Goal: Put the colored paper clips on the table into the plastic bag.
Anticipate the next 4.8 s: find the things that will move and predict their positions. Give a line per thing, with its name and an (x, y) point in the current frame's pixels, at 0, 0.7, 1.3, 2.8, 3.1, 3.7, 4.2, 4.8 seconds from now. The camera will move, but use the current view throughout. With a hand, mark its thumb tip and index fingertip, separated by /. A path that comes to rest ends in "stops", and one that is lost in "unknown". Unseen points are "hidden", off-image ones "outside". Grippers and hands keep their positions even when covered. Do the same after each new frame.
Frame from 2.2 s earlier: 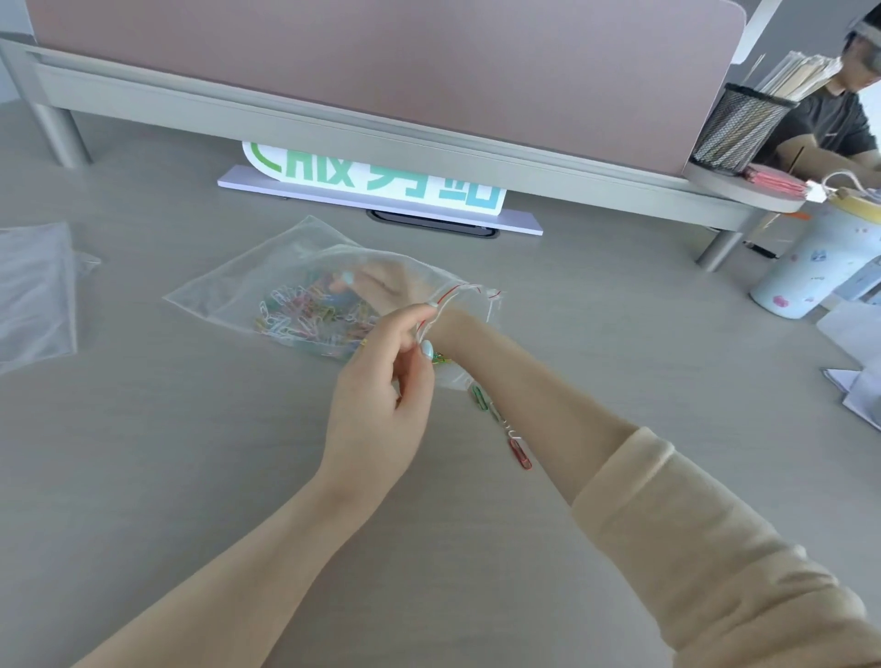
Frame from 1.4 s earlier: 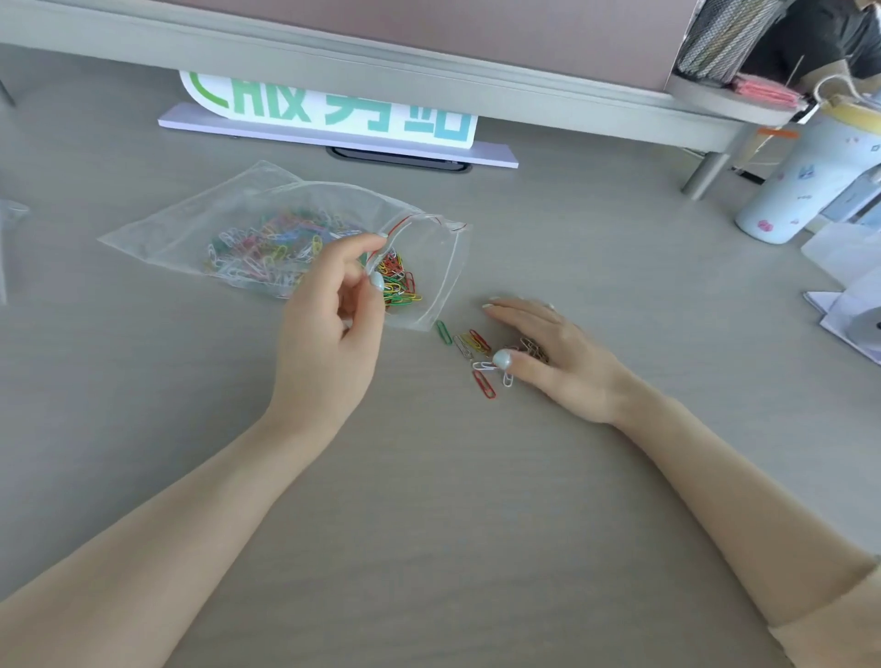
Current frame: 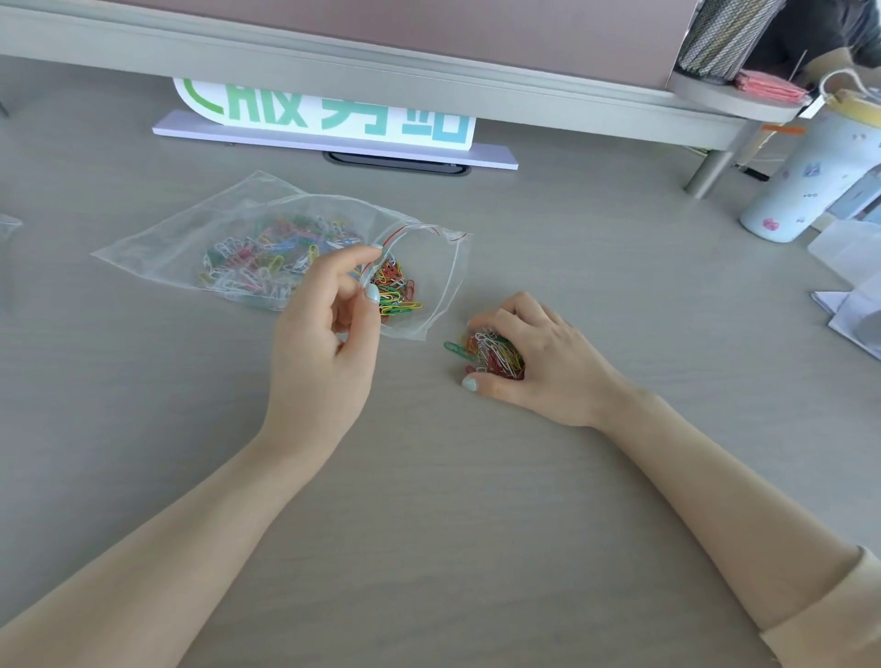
clear zip plastic bag: (292, 256) (287, 255) (291, 254) (263, 243) (274, 247) (287, 250) (288, 253) (279, 251)
bunch of colored paper clips: (493, 354) (484, 352) (477, 344) (440, 349) (440, 349) (514, 357) (494, 337) (485, 335)
left hand: (372, 285)/(382, 254) (366, 287)/(382, 256) (368, 287)/(384, 257) (358, 287)/(375, 242) (344, 277)/(356, 240) (354, 275)/(364, 247) stops
right hand: (467, 376)/(466, 325) (464, 363)/(504, 333) (492, 337)/(502, 332) (386, 232)/(381, 258) (450, 287)/(446, 303) (498, 357)/(480, 358) (462, 345)/(466, 345) (495, 305)/(493, 305)

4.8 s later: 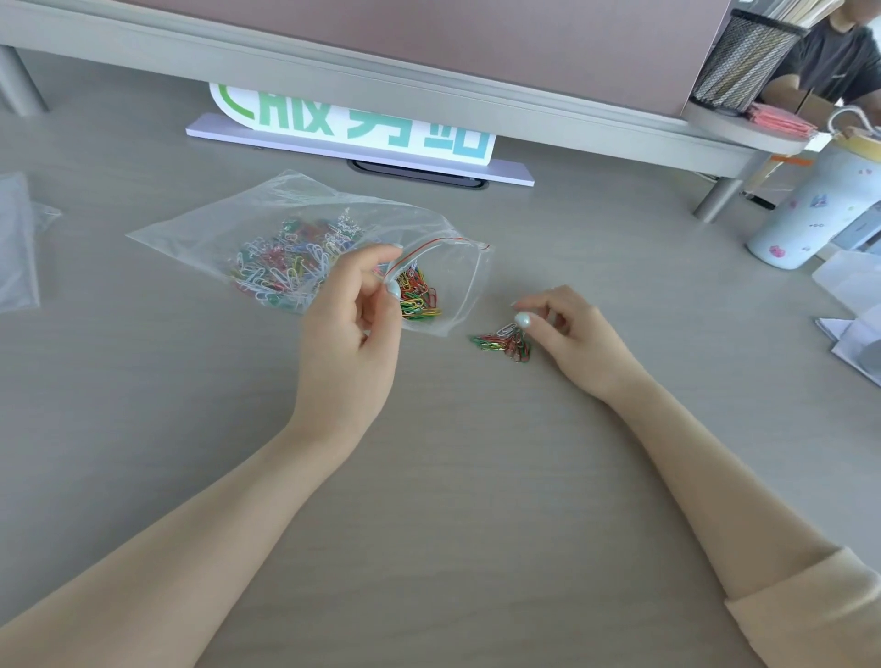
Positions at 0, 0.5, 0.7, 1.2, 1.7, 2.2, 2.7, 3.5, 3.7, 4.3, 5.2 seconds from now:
bunch of colored paper clips: (504, 343) (504, 341) (504, 341) (500, 342) (503, 342) (466, 341) (466, 341) (497, 344) (499, 346) (489, 346) (480, 345)
right hand: (513, 314)/(510, 314) (519, 357)/(508, 305) (520, 360)/(507, 313) (508, 347)/(503, 334) (522, 342)/(522, 346) (486, 299)/(496, 320) (406, 258)/(416, 271) (472, 349)/(466, 333) (482, 349)/(472, 335) (491, 347)/(484, 347) (521, 384)/(512, 366)

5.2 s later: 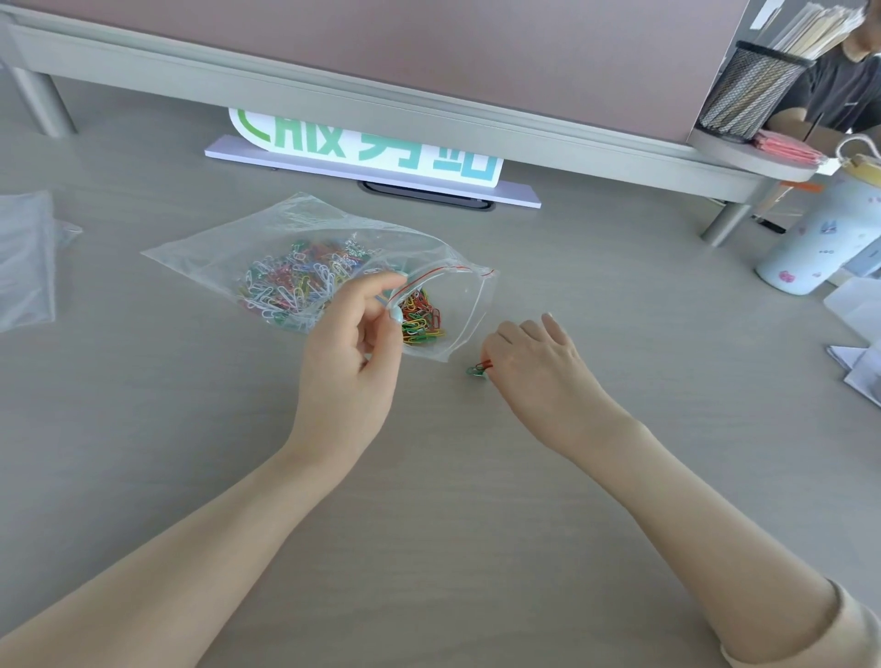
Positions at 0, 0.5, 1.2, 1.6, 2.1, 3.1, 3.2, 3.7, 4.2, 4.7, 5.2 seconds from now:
bunch of colored paper clips: (480, 368) (490, 363) (501, 372) (507, 376) (501, 369) (485, 358) (485, 358) (487, 357) (486, 361) (489, 363) (509, 352)
right hand: (522, 407)/(513, 389) (495, 353)/(487, 361) (409, 299)/(392, 319) (522, 359)/(515, 350) (507, 374)/(500, 349) (486, 333)/(483, 340) (480, 336)/(479, 343) (469, 368)/(476, 346) (483, 364)/(486, 362) (488, 352)/(494, 357) (488, 361)/(493, 370)

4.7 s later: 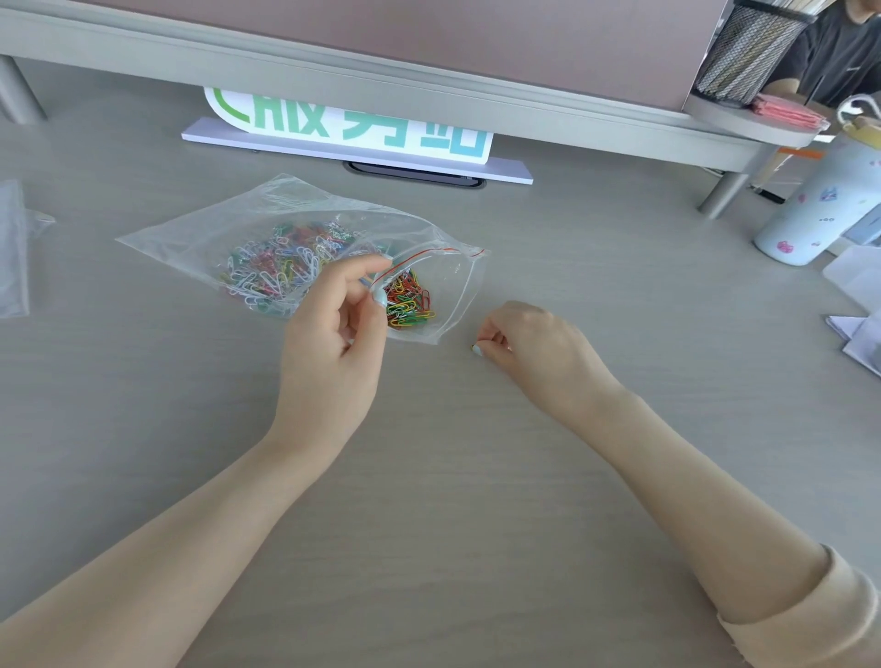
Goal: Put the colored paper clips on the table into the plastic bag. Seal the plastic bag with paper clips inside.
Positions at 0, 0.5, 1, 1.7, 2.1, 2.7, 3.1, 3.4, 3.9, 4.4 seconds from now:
clear zip plastic bag: (310, 256) (309, 256) (307, 259) (308, 260) (307, 260) (303, 257) (296, 246) (296, 247) (312, 184) (333, 247)
bunch of colored paper clips: (480, 344) (501, 332) (522, 320) (531, 343) (511, 328) (482, 305) hidden hidden hidden hidden
left hand: (379, 287)/(394, 266) (378, 287)/(393, 266) (376, 289)/(394, 265) (377, 289)/(394, 266) (376, 288)/(392, 265) (380, 288)/(395, 266) (371, 288)/(390, 258) (355, 274)/(386, 256) (201, 78)/(248, 47) (346, 293)/(313, 186)
right hand: (479, 333)/(486, 337) (479, 341)/(485, 351) (519, 304)/(508, 300) (476, 359)/(471, 344) (486, 353)/(480, 361) (482, 297)/(505, 333) (386, 267)/(390, 272) (410, 250)/(399, 274) (475, 195)/(453, 195) (472, 264)/(471, 287)

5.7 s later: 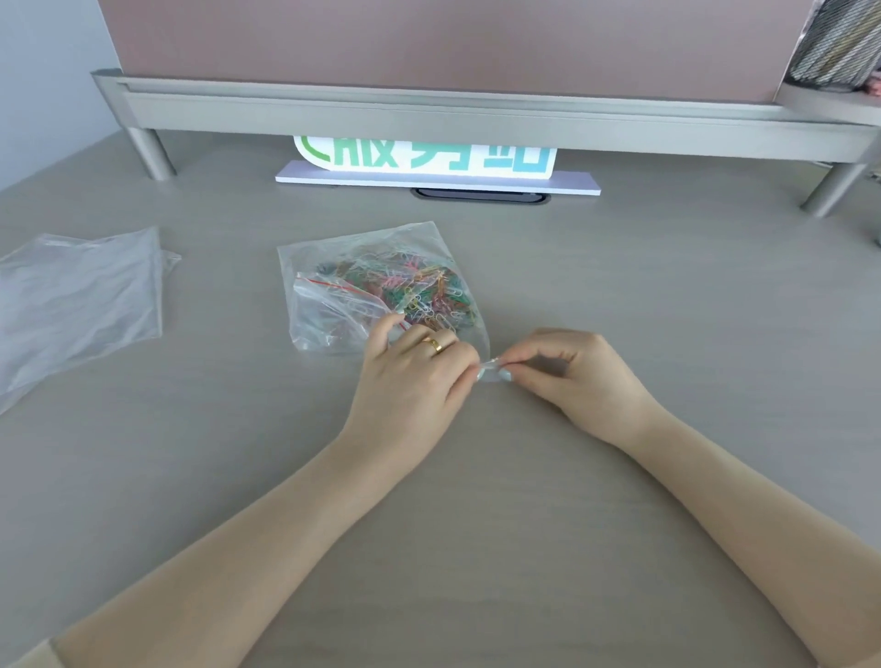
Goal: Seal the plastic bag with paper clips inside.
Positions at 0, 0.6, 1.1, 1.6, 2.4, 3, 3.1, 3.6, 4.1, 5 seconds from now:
left hand: (464, 350)/(455, 371) (466, 360)/(464, 377) (468, 363)/(458, 379) (465, 357)/(456, 381) (463, 359)/(458, 385) (458, 356)/(454, 386) (460, 359)/(457, 386) (464, 371)/(463, 392) (459, 376)/(463, 393) (457, 364)/(454, 387)
right hand: (502, 367)/(495, 371) (499, 367)/(490, 371) (499, 373)/(493, 379) (496, 376)/(486, 379) (495, 381)/(489, 384) (495, 378)/(484, 378) (496, 374)/(483, 380) (496, 383)/(487, 388) (498, 384)/(498, 395) (493, 368)/(488, 380)

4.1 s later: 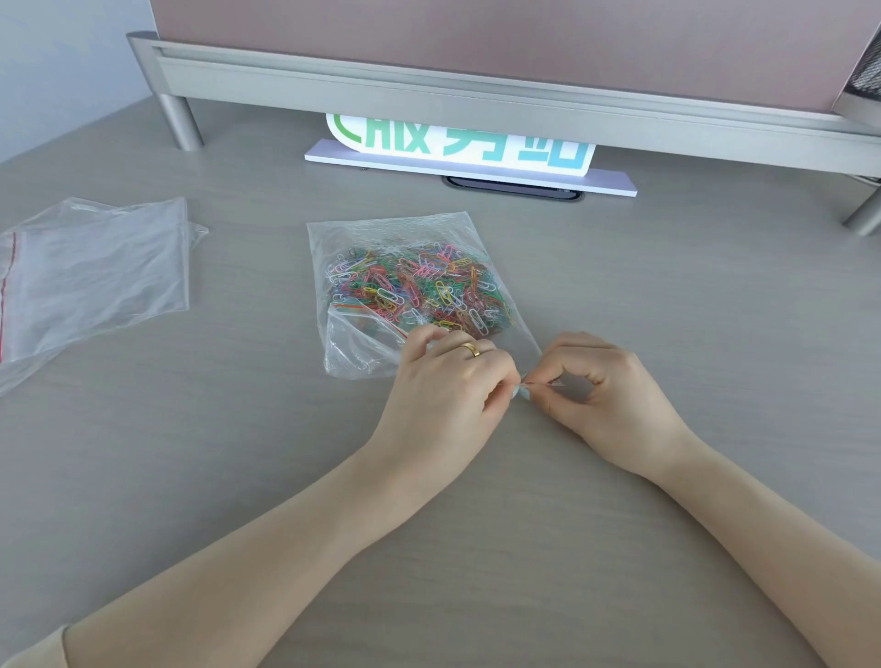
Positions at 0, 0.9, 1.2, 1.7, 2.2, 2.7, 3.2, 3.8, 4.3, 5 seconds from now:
left hand: (492, 374)/(495, 391) (492, 361)/(486, 384) (481, 356)/(472, 378) (490, 353)/(474, 370) (491, 358)/(481, 380) (484, 361)/(479, 385) (475, 361)/(474, 385) (471, 374)/(479, 386) (470, 357)/(464, 383) (478, 373)/(483, 396)
right hand: (531, 384)/(531, 395) (530, 368)/(522, 380) (532, 367)/(521, 373) (535, 363)/(523, 370) (520, 372)/(514, 380) (522, 378)/(515, 384) (521, 381)/(517, 381) (520, 383)/(513, 382) (531, 372)/(523, 375) (520, 382)/(512, 388)

